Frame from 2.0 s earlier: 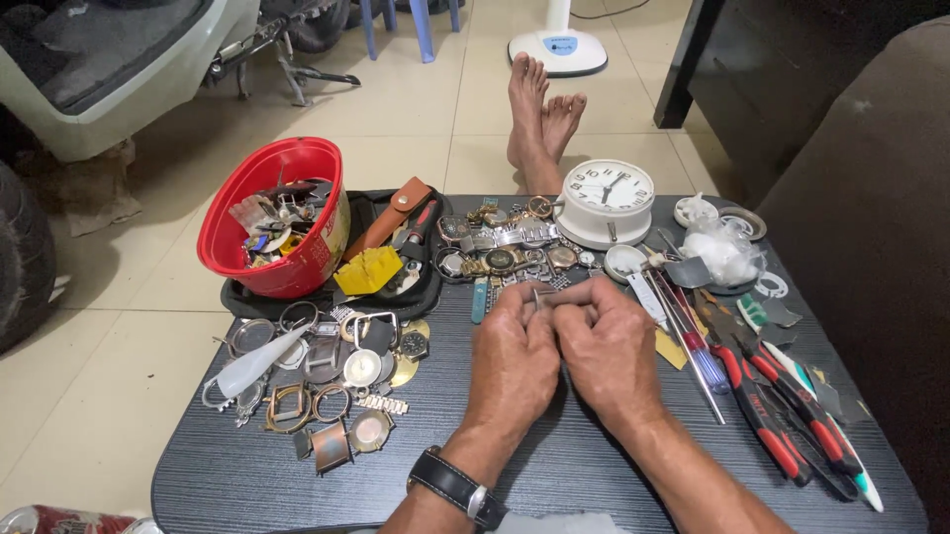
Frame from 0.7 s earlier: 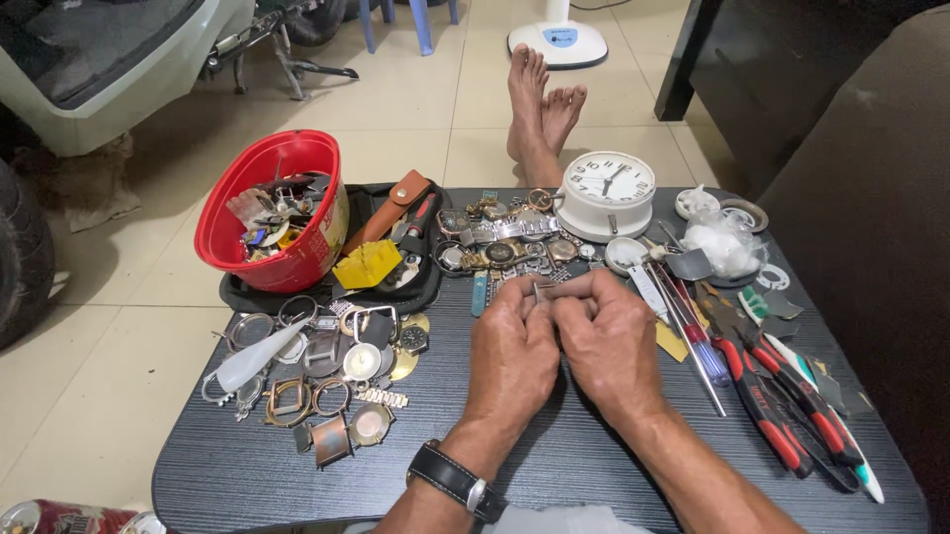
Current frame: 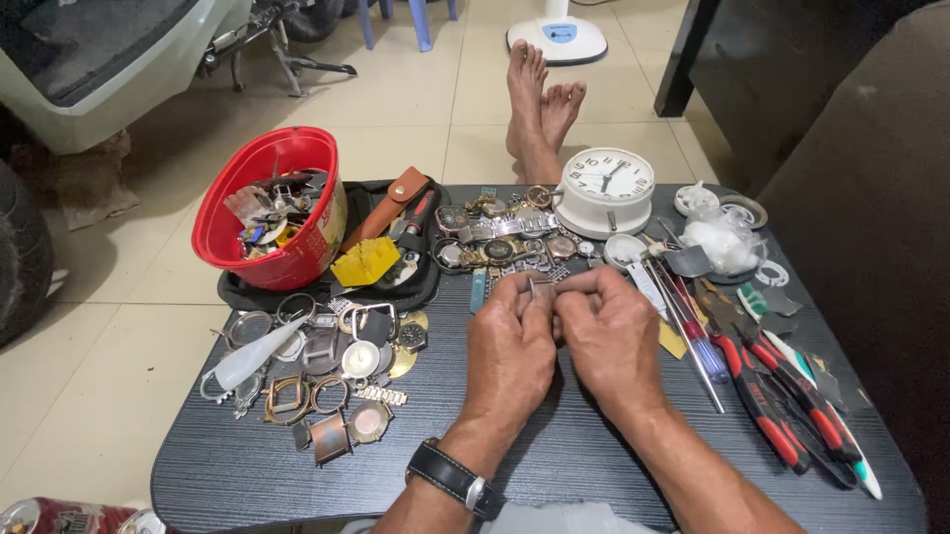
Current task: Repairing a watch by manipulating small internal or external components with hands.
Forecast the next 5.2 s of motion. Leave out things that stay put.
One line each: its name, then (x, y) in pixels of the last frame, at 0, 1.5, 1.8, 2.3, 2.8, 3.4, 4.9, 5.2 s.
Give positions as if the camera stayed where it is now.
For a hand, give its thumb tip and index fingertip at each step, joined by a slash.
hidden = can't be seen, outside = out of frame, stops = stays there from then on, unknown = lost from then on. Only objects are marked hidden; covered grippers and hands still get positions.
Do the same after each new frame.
left hand: (544, 302)/(555, 281) (545, 306)/(554, 279) (537, 293)/(545, 280) (542, 293)/(548, 288) (531, 283)/(536, 280) (517, 281)/(523, 271) (540, 296)/(539, 263) (545, 286)/(544, 266)
right hand: (567, 304)/(551, 293) (567, 303)/(554, 290) (567, 307)/(554, 295) (572, 306)/(557, 295) (563, 306)/(548, 296) (556, 310)/(541, 300) (564, 313)/(560, 309) (567, 307)/(568, 308)

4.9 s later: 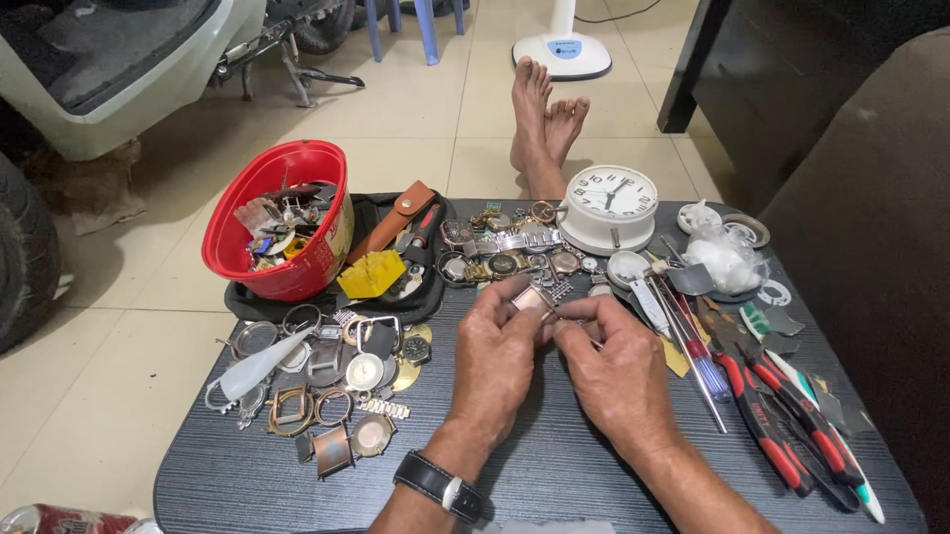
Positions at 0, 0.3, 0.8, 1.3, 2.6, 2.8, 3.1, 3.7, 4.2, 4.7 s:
left hand: (537, 313)/(536, 280) (542, 303)/(541, 283) (531, 304)/(534, 295) (525, 305)/(532, 295) (527, 308)/(550, 299) (519, 305)/(543, 293) (520, 305)/(546, 296) (538, 320)/(552, 305) (530, 307)/(529, 296) (533, 310)/(536, 301)

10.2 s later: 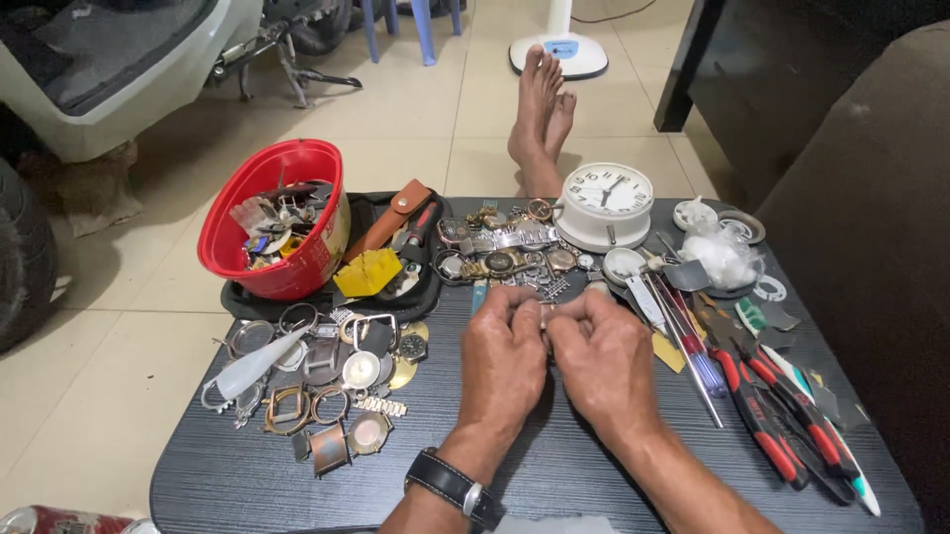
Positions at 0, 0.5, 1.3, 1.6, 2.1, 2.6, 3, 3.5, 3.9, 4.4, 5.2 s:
left hand: (526, 308)/(539, 302) (524, 304)/(536, 297) (530, 299)/(535, 281) (535, 309)/(530, 273) (539, 307)/(548, 299) stops

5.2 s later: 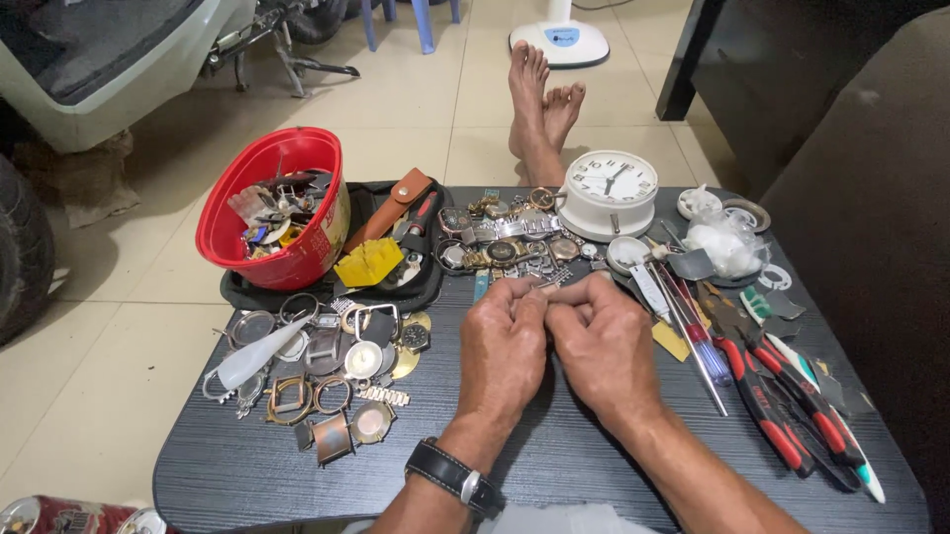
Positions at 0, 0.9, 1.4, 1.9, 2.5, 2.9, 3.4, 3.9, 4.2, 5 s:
left hand: (536, 295)/(547, 293) (540, 294)/(553, 292) (538, 295)/(553, 292) (539, 293)/(554, 290) (534, 295)/(552, 294) (538, 297)/(557, 296) (534, 289)/(539, 282) (538, 289)/(540, 286) (523, 286)/(526, 279) (542, 298)/(535, 278)

